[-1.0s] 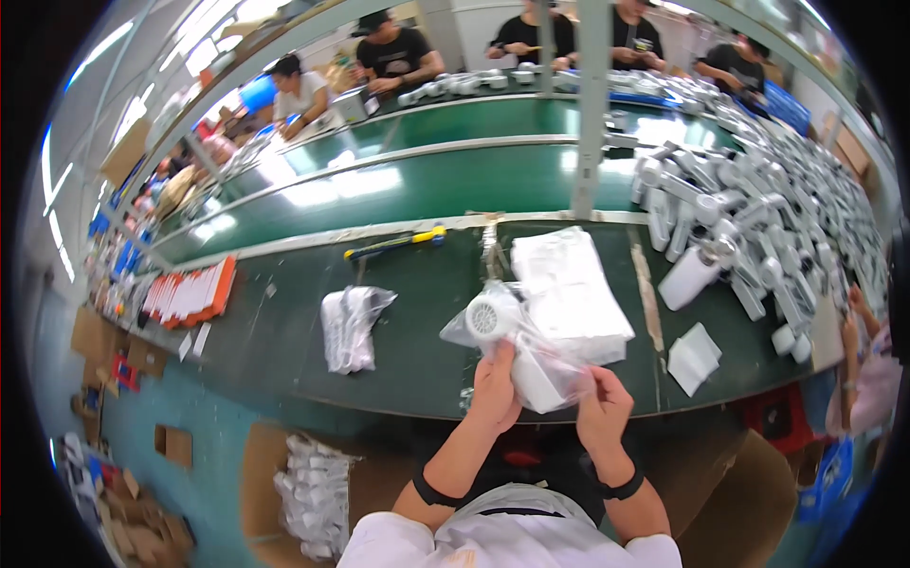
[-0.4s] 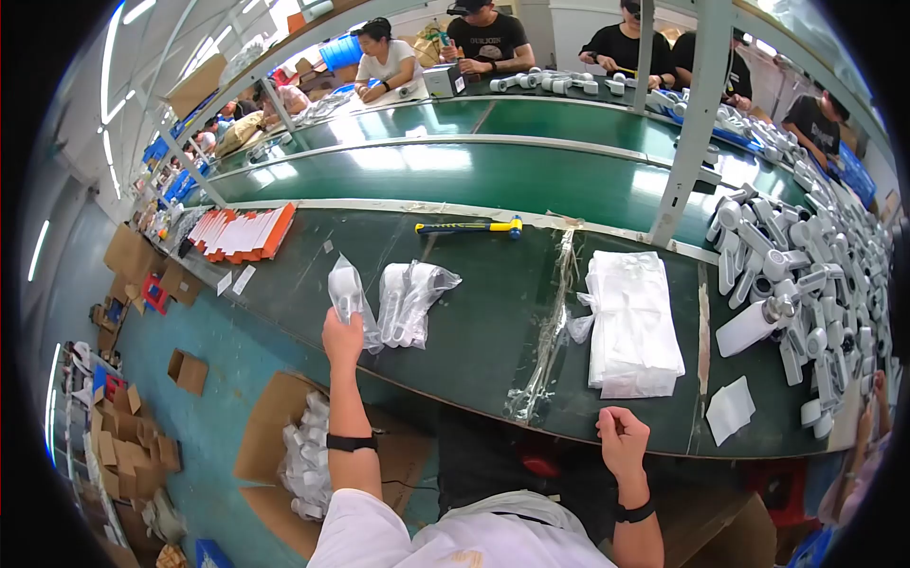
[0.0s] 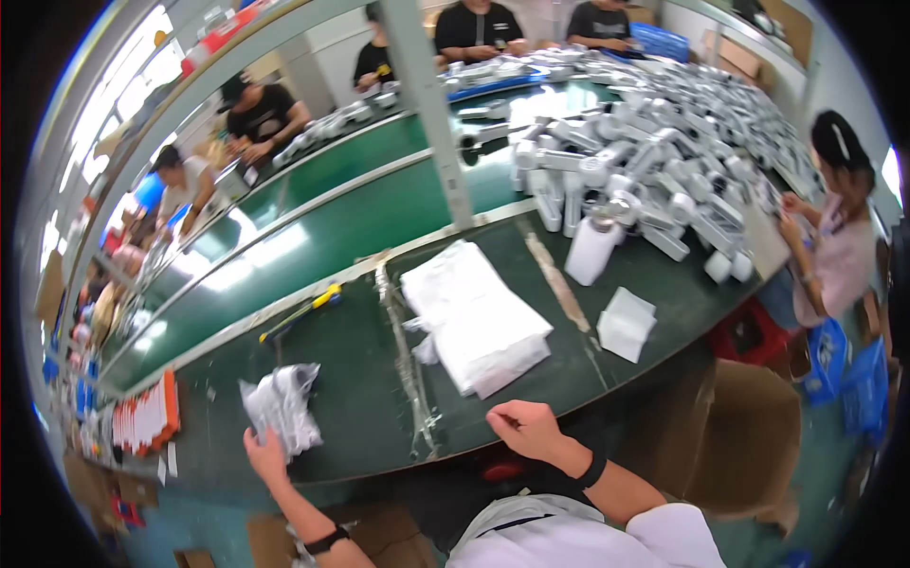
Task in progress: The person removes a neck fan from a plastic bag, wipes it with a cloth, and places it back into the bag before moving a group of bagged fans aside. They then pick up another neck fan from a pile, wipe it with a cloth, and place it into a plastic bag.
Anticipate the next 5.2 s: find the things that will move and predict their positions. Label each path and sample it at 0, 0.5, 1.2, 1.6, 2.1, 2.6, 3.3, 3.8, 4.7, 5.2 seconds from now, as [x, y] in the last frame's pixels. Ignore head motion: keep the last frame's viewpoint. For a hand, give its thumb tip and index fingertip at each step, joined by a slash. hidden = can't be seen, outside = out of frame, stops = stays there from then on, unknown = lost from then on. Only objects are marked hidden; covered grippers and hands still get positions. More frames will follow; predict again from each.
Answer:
white handheld fan: [741, 263] [741, 263] [736, 269] [700, 278] [690, 287] [692, 298] [595, 362] [493, 412] [465, 428] [485, 424]
white handheld fan: [718, 263] [718, 263] [715, 270] [680, 276] [669, 271] stops
left hand: [266, 430]/[248, 427] [358, 427]/[352, 416] [348, 427]/[348, 423] [352, 424]/[353, 422] [352, 426]/[353, 424] [352, 425]/[354, 423] [409, 416]/[412, 412] [491, 418]/[449, 366] [471, 422]/[477, 392] [493, 419]/[499, 420]
right hand: [496, 415]/[498, 411] [701, 299]/[709, 290] [712, 271]/[733, 259] [668, 292]/[694, 275] [720, 259]/[722, 240] [712, 292]/[710, 278] [605, 396]/[594, 378] [507, 440]/[495, 418] [496, 454]/[491, 433] [629, 331]/[634, 322]

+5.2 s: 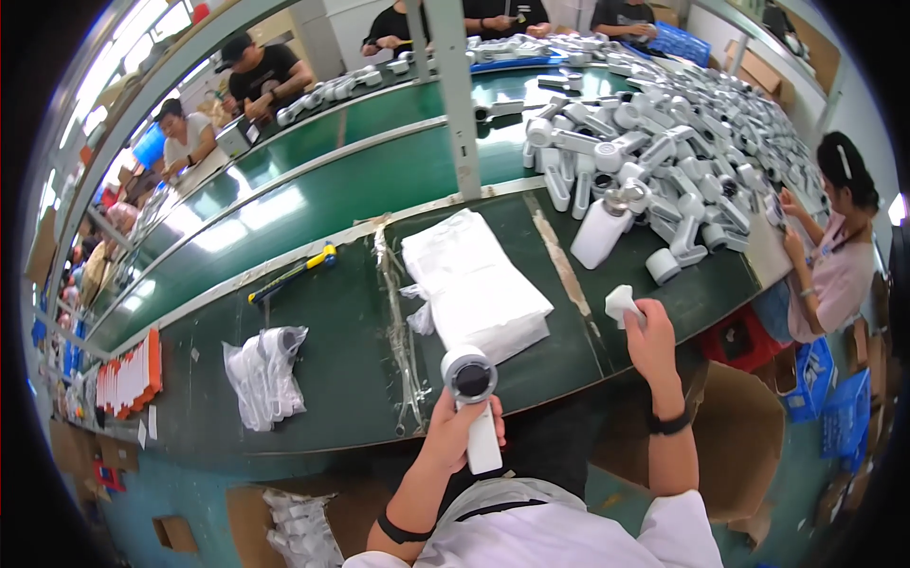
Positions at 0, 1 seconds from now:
small white wiping cloth: [621, 304] [559, 354]
left hand: [485, 397]/[490, 399] [502, 406]/[494, 389]
right hand: [628, 318]/[633, 310] [583, 353]/[577, 340]

